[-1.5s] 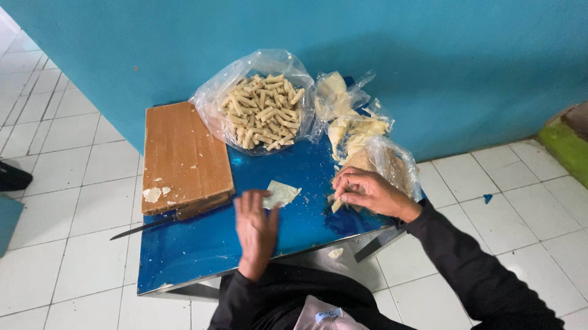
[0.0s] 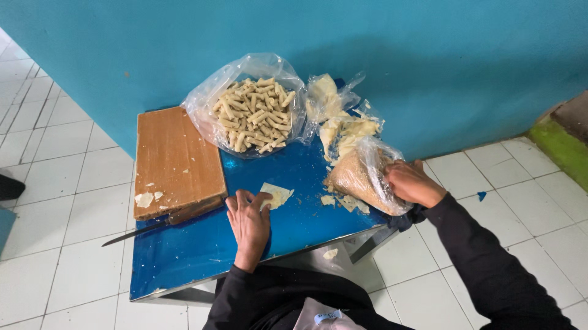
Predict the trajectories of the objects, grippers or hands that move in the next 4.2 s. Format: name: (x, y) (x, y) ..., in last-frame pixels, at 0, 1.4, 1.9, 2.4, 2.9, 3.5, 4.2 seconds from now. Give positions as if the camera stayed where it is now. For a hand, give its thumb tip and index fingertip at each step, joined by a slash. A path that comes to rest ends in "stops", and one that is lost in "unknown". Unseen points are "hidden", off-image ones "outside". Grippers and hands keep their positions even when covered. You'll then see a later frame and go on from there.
left hand: (268, 208)/(270, 197) (274, 208)/(266, 196) (273, 207)/(269, 193) (275, 209)/(274, 193) (277, 211)/(271, 197) (269, 190)/(268, 191) (271, 198)/(266, 196)
right hand: (391, 181)/(391, 181) (278, 200)/(276, 197) (295, 194)/(292, 184) (284, 191)/(282, 187) (282, 196)/(283, 193) (277, 201)/(278, 193) (273, 193)/(273, 191)

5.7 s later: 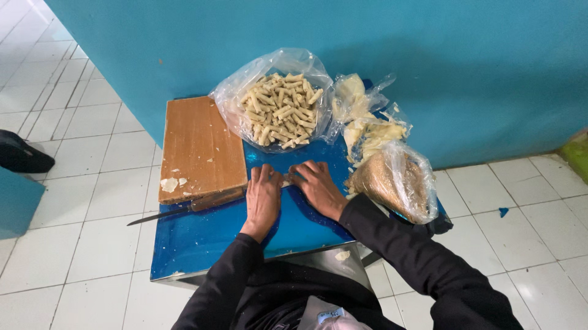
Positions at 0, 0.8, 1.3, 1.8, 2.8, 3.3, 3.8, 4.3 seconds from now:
single thin pastry wrapper: (287, 182) (281, 112) hidden hidden hidden hidden hidden hidden
small clear plastic wrapper bag: (359, 97) (359, 97) (353, 98) (357, 87) (362, 82) (361, 78) (369, 47) (369, 61)
stack of square pastry wrappers: (350, 93) (350, 93) (350, 93) (350, 93) (346, 98) (348, 107) (366, 78) (377, 66)
crumpled bunch of pastry wrappers: hidden hidden hidden hidden hidden hidden (361, 84) (358, 61)
left hand: (279, 183)/(279, 179) (261, 209)/(260, 195) (262, 209)/(260, 196) (262, 211)/(260, 199) (308, 155)/(312, 146) (340, 113)/(332, 105) (343, 101)/(344, 88) (334, 72)/(340, 62)
right hand: (298, 186)/(290, 179) (281, 114)/(281, 110) (343, 99)/(342, 86) (364, 68)/(362, 63) (342, 103)/(347, 104) (344, 96)/(334, 101) (379, 53)/(368, 48) (362, 95)/(354, 92)

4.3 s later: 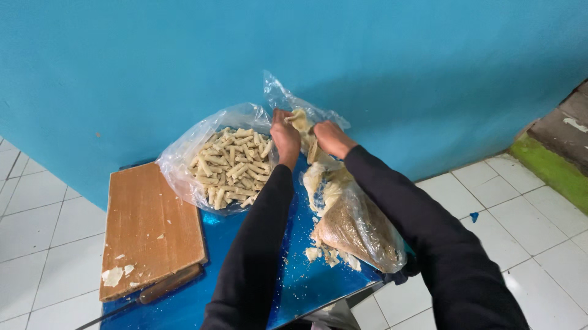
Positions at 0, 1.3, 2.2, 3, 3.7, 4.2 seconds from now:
stack of square pastry wrappers: (311, 138) (339, 79) (307, 158) outside outside outside
crumpled bunch of pastry wrappers: (299, 121) (317, 148) (300, 169) stops
left hand: (287, 118)/(291, 109) (314, 140)/(315, 141) (308, 172)/(302, 165) (207, 290)/(234, 255) (231, 291)/(234, 257) (228, 289)/(234, 259)
right hand: (319, 135)/(310, 133) (377, 77)/(375, 67) (326, 133)/(327, 126) (250, 294)/(247, 283) (251, 284)/(250, 279) (270, 256)/(268, 255)

